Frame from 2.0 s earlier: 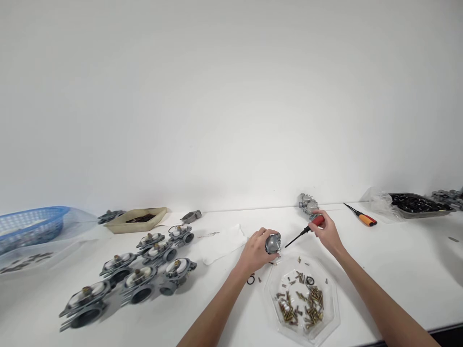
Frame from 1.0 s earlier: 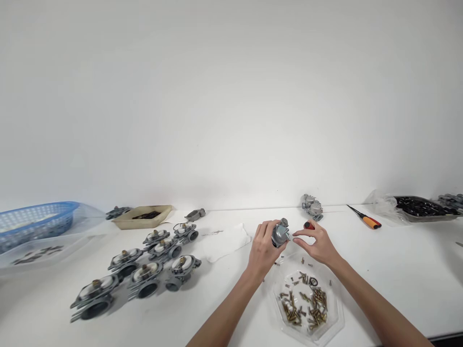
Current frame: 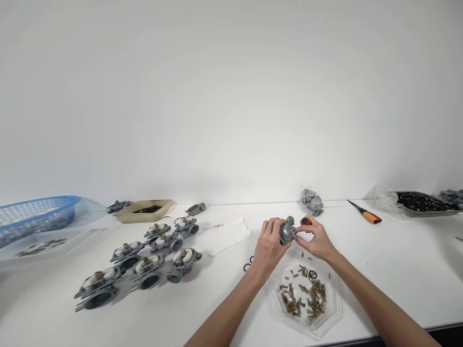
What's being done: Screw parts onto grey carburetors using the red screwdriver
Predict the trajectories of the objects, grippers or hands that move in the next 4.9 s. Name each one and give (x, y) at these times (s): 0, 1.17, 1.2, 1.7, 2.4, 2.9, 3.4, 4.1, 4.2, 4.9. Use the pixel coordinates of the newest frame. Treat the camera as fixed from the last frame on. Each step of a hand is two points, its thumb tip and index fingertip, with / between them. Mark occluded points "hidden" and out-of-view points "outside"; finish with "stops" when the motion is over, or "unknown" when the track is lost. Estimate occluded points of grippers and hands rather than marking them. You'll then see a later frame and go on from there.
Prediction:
grey carburetor: (287, 231) (283, 230) (283, 230) (271, 229) stops
red screwdriver: (305, 223) (305, 222) (305, 222) (295, 238) (328, 218) (307, 237) (300, 245) (303, 237) (305, 230) (302, 223)
small brass screw: hidden hidden hidden hidden hidden hidden (290, 290) (289, 271) (286, 254) (278, 230)
left hand: (286, 236)/(288, 224) (286, 236)/(283, 224) (286, 236)/(283, 224) (281, 233)/(269, 224) (280, 237)/(271, 225) (279, 239)/(270, 226) (281, 240)/(272, 220) (281, 241)/(274, 220) stops
right hand: (297, 234)/(291, 235) (296, 230)/(292, 231) (296, 230)/(292, 231) (296, 255)/(293, 258) (326, 211)/(326, 203) (311, 214)/(311, 214) (300, 223)/(299, 225) (309, 214)/(307, 217) (313, 212)/(312, 215) (314, 212)/(314, 214)

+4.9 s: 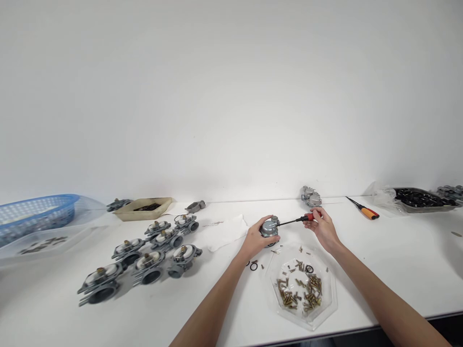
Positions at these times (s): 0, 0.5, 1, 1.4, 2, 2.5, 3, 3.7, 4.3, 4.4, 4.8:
grey carburetor: (270, 228) (270, 228) (270, 228) (270, 228) (269, 229) (270, 229) (270, 229) (279, 234) (278, 233) (277, 232) (273, 230)
red screwdriver: (300, 219) (301, 220) (301, 220) (301, 220) (301, 220) (301, 222) (302, 221) (309, 219) (309, 221) (312, 225) (310, 222)
left hand: (279, 237)/(275, 216) (278, 237)/(274, 217) (278, 236)/(274, 217) (278, 236)/(274, 217) (278, 237)/(274, 217) (278, 237)/(274, 217) (278, 238)/(275, 218) (283, 242)/(283, 222) (282, 241)/(282, 221) (282, 241)/(281, 221) (280, 238)/(277, 219)
right hand: (312, 208)/(312, 211) (311, 209)/(311, 211) (311, 210)/(311, 210) (311, 210)/(312, 210) (310, 211)/(311, 211) (307, 212)/(310, 212) (310, 209)/(313, 212) (315, 206)/(319, 204) (316, 205)/(319, 205) stops

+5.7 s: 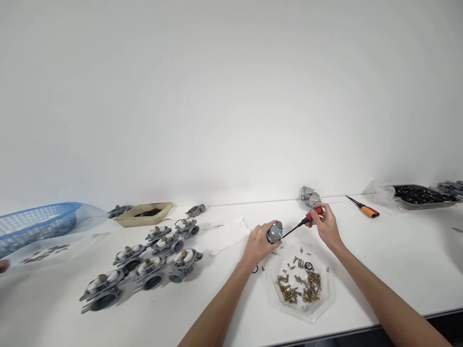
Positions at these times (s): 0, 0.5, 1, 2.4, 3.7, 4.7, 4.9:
right hand: (311, 209)/(315, 209) (311, 209)/(315, 209) (312, 211)/(311, 214) (310, 214)/(309, 213) (308, 219)/(308, 213) (309, 219)/(309, 212) (310, 215)/(310, 215)

